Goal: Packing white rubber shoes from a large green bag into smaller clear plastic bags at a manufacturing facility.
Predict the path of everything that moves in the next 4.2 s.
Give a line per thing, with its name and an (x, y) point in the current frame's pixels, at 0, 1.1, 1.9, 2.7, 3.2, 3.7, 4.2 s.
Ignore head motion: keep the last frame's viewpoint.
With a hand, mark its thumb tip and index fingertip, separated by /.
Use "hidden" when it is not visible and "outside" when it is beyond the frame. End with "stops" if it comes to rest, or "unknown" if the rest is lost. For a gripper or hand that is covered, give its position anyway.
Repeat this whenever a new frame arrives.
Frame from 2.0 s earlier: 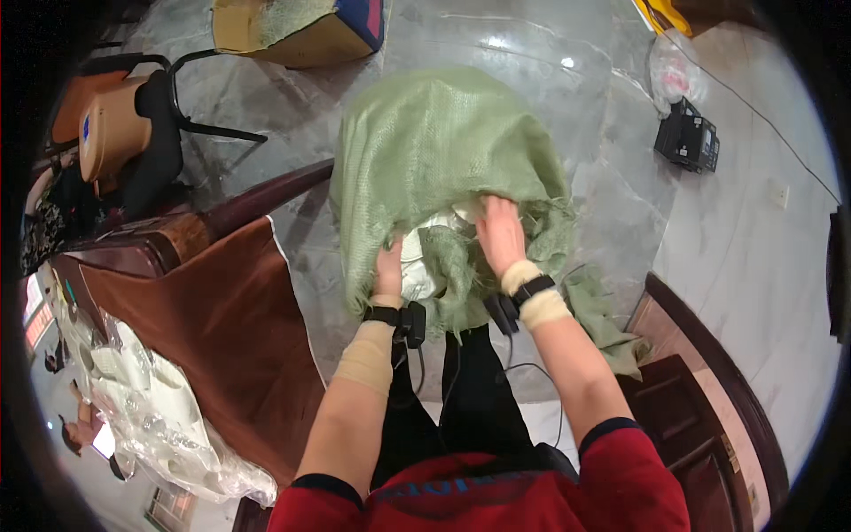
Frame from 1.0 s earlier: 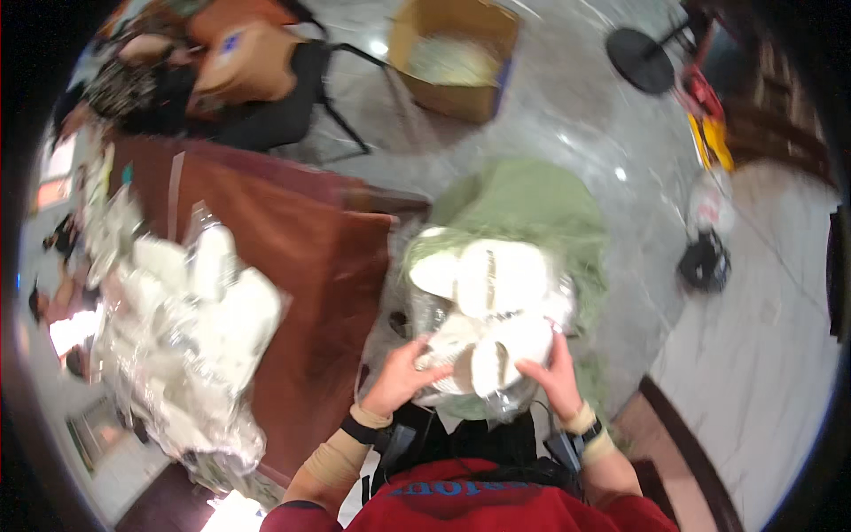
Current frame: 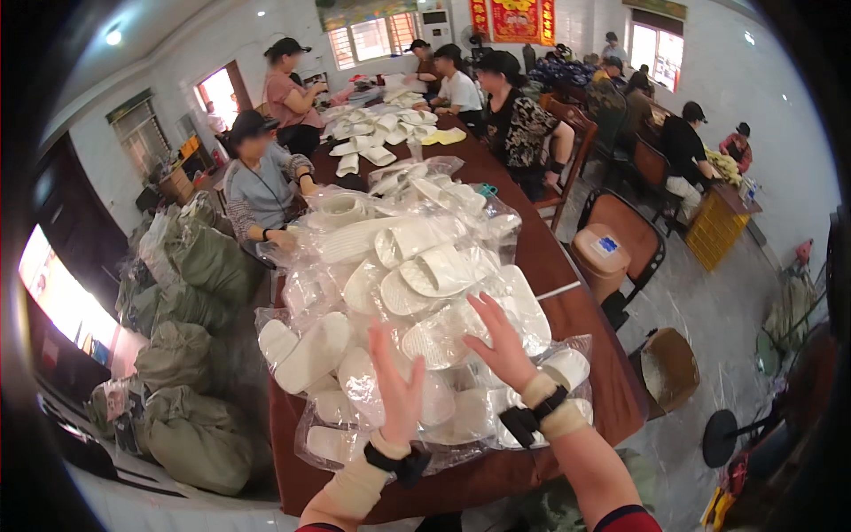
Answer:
large green woven sack: (618, 479) (632, 500) (610, 494) (601, 486) (603, 493) (603, 477) (603, 477)
bundle of bagged white slippers: hidden hidden hidden (566, 515) outside (597, 495) (650, 393)
left hand: (421, 356)/(380, 324) (638, 454)/(638, 453) (586, 516)/(583, 504) (587, 490)/(585, 484) (589, 522)/(587, 524) outside/(611, 531) (618, 500)/(621, 486)
right hand: (469, 338)/(476, 295) outside (611, 525)/(618, 522) (602, 516)/(604, 517) outside outside/(639, 529) (643, 509)/(686, 479)

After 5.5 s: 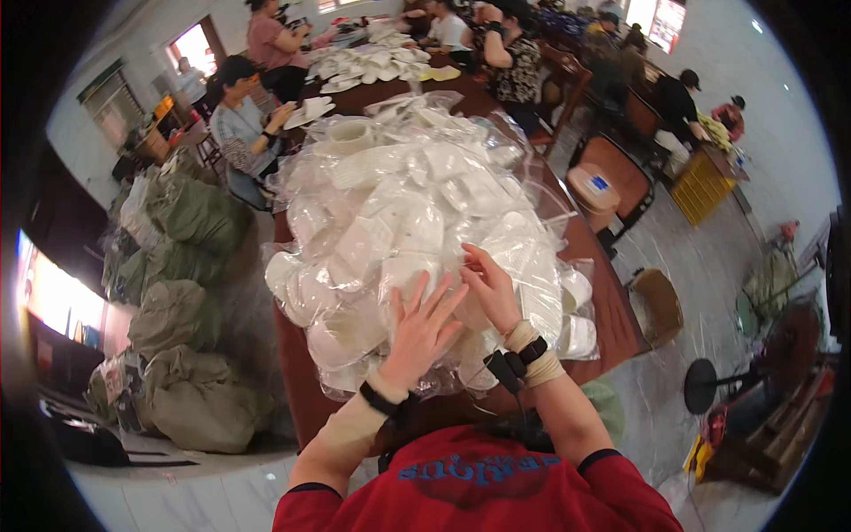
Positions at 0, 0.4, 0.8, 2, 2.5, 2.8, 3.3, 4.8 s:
large green woven sack: (601, 410) (601, 410) (601, 410) (579, 447) (583, 440) (578, 435) (570, 436) (569, 437)
bundle of bagged white slippers: (459, 273) (474, 293) (510, 303) stops
white slippers in clear bag: hidden hidden hidden hidden hidden hidden (569, 445) (590, 443)
left hand: (455, 326)/(458, 296) (416, 280)/(426, 246) (414, 288)/(421, 255) (562, 404)/(570, 391) (616, 412)/(634, 402) (590, 462)/(594, 455) (550, 436)/(547, 432) (577, 443)/(590, 445)
right hand: (467, 274)/(467, 252) (664, 398)/(667, 380) outside outside (602, 440)/(601, 442) (598, 447)/(597, 443) (617, 441)/(616, 439) (578, 473)/(584, 458)

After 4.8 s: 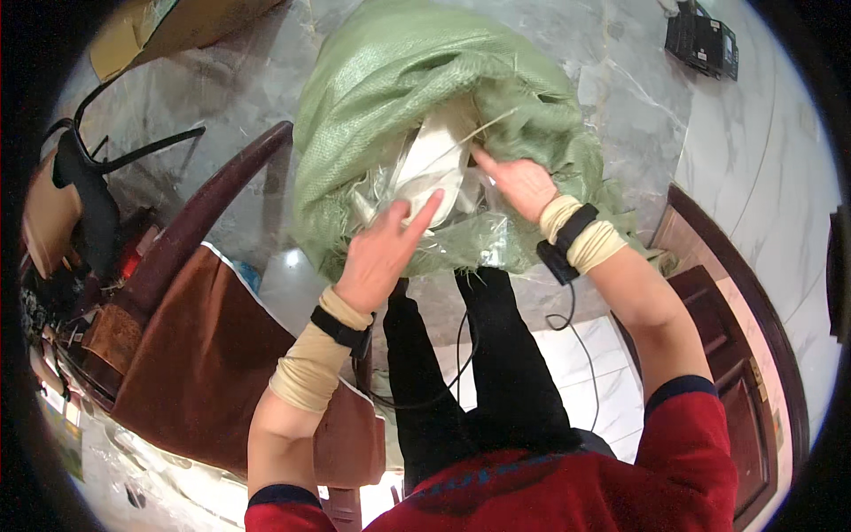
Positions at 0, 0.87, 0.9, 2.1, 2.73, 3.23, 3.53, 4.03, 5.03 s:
white slippers in clear bag: (428, 173) (401, 345) (401, 346) (366, 494) (242, 483) (111, 386) (127, 365) stops
bundle of bagged white slippers: hidden (456, 215) (453, 215) outside outside outside outside outside outside
left hand: (404, 240)/(427, 200) (400, 433)/(400, 421) (402, 433)/(402, 421) outside (221, 523)/(217, 521) (178, 479)/(178, 478) (181, 492)/(183, 489) outside (300, 528)/outside
right hand: (503, 183)/(474, 151) (492, 200)/(483, 197) (487, 196)/(476, 194) (584, 430)/(568, 417) unknown

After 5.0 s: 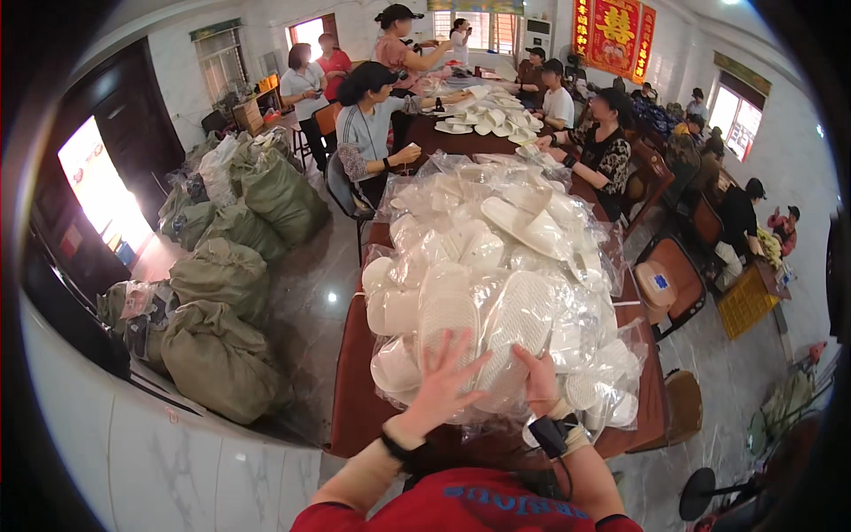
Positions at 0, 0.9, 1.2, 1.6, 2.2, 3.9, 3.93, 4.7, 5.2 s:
bundle of bagged white slippers: (479, 332) (495, 354) (538, 414) (538, 414) hidden hidden hidden hidden hidden
left hand: (472, 390)/(475, 351) (428, 395)/(429, 378) (491, 448)/(496, 438) outside outside outside outside (663, 489)/(658, 490) (655, 450)/(651, 446)
right hand: (522, 345)/(524, 334) outside outside outside outside (750, 466)/(748, 458) (750, 463)/(748, 455) (697, 448)/(692, 448) (675, 416)/(665, 422)

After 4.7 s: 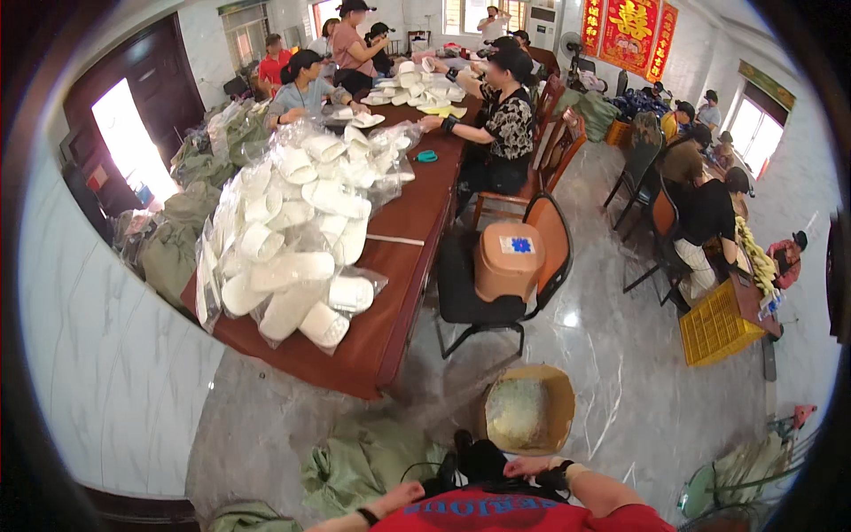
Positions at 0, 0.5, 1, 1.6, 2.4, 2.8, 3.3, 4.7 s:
left hand: (419, 493)/(419, 492) (420, 437)/(422, 431) (419, 354)/(421, 344) (425, 315)/(411, 287) (422, 315)/(412, 294) (419, 330)/(411, 309) (433, 324)/(419, 308) (424, 322)/(403, 305)
right hand: (506, 476)/(503, 473) (494, 420)/(483, 422) (509, 380)/(502, 386) (551, 316)/(551, 322) (530, 233)/(530, 240) (500, 231)/(501, 238) (500, 213)/(501, 217) (498, 201)/(496, 203)

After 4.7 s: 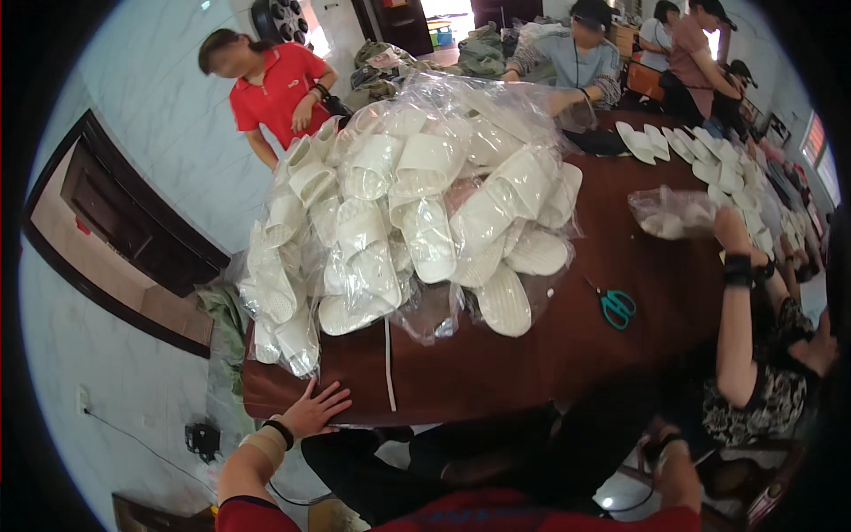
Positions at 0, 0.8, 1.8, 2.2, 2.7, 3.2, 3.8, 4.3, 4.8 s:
bagged pair of white slippers: (519, 277) (511, 287) (500, 388) (495, 356) (506, 356) (505, 353) (488, 355) stops
white slipper pair in clear plastic: (499, 215) (499, 215) (547, 269) (574, 269) (574, 269) (574, 269) hidden hidden hidden
left hand: (338, 433)/(351, 403) (392, 409)/(396, 381) (438, 390)/(445, 389) (418, 360)/(423, 361) (407, 363)/(410, 352) (430, 367)/(420, 359) (441, 361)/(419, 342) (443, 365)/(424, 337) (468, 401)/(456, 362)
right hand: (643, 434)/(641, 430) (555, 254)/(542, 243) (529, 324)/(518, 290) (570, 338)/(571, 334) (557, 372)/(565, 356) (565, 346)/(578, 318) (611, 383)/(599, 363) (597, 392)/(582, 387) (636, 319)/(614, 310)

